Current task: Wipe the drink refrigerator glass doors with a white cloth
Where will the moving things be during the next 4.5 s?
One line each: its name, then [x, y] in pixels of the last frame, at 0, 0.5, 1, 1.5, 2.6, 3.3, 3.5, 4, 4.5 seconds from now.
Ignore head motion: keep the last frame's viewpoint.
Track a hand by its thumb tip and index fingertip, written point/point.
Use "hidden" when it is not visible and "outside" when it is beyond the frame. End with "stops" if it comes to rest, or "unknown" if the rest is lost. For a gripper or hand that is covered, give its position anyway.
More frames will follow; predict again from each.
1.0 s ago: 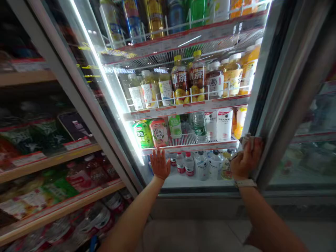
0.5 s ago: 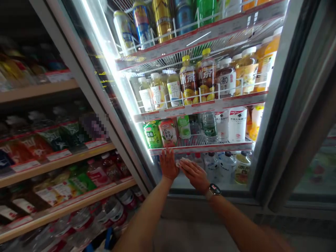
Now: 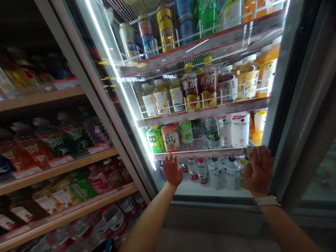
white cloth: [252, 152] [204, 151] [204, 169] [259, 151] [275, 149] [185, 169] [188, 174] [196, 153] [186, 173]
right hand: [250, 162]/[255, 151] [209, 163]/[204, 154] [215, 178]/[202, 173] [247, 160]/[266, 148] [264, 160]/[275, 146] [193, 178]/[183, 173] [198, 181]/[186, 177] [204, 164]/[197, 154] [198, 181]/[186, 177]

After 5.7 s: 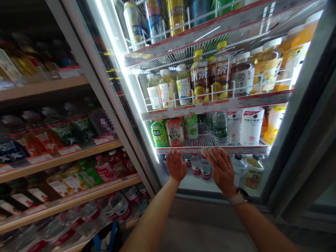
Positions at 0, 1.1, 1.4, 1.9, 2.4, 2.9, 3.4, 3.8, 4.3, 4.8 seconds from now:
white cloth: [206, 152] [212, 141] [190, 160] [222, 152] [228, 148] [188, 162] [187, 153] [186, 159] [191, 166] [189, 155]
right hand: [215, 163]/[208, 154] [217, 155]/[212, 145] [200, 169]/[190, 163] [229, 161]/[219, 152] [231, 161]/[227, 150] [199, 172]/[186, 165] [194, 163]/[185, 155] [196, 171]/[184, 162] [203, 178]/[190, 169] [197, 166]/[185, 156]

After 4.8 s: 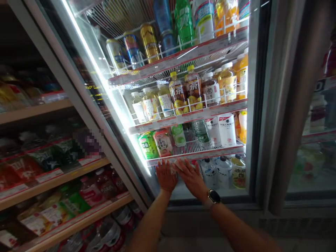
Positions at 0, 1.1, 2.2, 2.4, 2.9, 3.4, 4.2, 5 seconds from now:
white cloth: [177, 165] [245, 145] [206, 146] [211, 145] [254, 145] [202, 151] [249, 148] [200, 149]
left hand: [173, 171]/[167, 163] [190, 163]/[187, 153] [195, 155]/[193, 144] stops
right hand: [186, 174]/[173, 166] [242, 158]/[247, 144] [202, 159]/[201, 149] [216, 157]/[214, 146] [247, 158]/[255, 144] [198, 162]/[201, 152] [245, 160]/[243, 147] [196, 160]/[196, 151]

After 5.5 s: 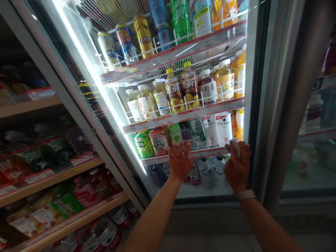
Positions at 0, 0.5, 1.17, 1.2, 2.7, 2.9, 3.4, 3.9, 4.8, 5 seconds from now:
white cloth: [234, 146] [228, 145] [204, 149] [210, 148] [178, 155] [209, 142] [166, 152] [187, 153] [189, 147] [162, 153]
left hand: [192, 156]/[189, 144] [192, 156]/[189, 144] [192, 156]/[189, 144] [192, 156]/[189, 144] [159, 159]/[150, 149] stops
right hand: [233, 159]/[230, 146] [222, 157]/[225, 143] [211, 159]/[202, 150] [215, 159]/[207, 149] [185, 165]/[175, 157] [210, 154]/[212, 142] [170, 164]/[163, 154] [193, 163]/[184, 154] [185, 160]/[187, 147] [164, 166]/[159, 154]

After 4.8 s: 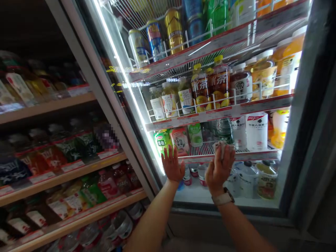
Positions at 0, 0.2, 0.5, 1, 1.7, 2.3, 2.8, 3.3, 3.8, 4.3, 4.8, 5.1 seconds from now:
white cloth: [219, 148] [187, 152] [201, 152] [300, 150] [193, 151] [250, 145] [242, 148] [198, 164] [263, 149] [293, 155] [204, 163] [199, 165]
left hand: [182, 160]/[174, 149] [181, 159]/[175, 149] [181, 159]/[175, 148] [182, 159]/[175, 148] [184, 162]/[174, 149] [183, 160]/[175, 149] [196, 168]/[193, 157] stops
right hand: [213, 161]/[219, 148] [189, 166]/[185, 153] [208, 165]/[200, 153] [289, 164]/[305, 149] [194, 163]/[191, 151] [246, 160]/[250, 145] [239, 164]/[242, 151] [202, 174]/[193, 166] [258, 163]/[262, 148] [278, 168]/[294, 154] [210, 171]/[203, 162] [208, 176]/[197, 168]

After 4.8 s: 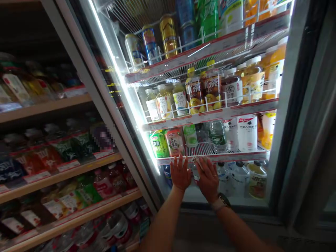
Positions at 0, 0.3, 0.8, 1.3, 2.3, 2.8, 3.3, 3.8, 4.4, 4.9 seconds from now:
white cloth: [196, 164] [192, 166] [265, 157] [211, 150] [198, 156] [275, 159] [193, 159] [174, 173] [213, 160] [210, 164]
left hand: [188, 169]/[186, 158] [188, 169]/[186, 158] [189, 168]/[186, 158] [169, 169]/[162, 158] [163, 169]/[158, 159] [167, 167]/[158, 158] [167, 167]/[159, 158] [166, 168]/[159, 158] [197, 177]/[195, 165] [198, 175]/[197, 165]
right hand: [202, 172]/[195, 162] [200, 176]/[189, 168] [258, 170]/[262, 156] [206, 164]/[209, 152] [202, 168]/[196, 158] [268, 173]/[273, 161] [194, 171]/[191, 160] [184, 181]/[172, 176] [217, 171]/[210, 161] [222, 173]/[212, 163]

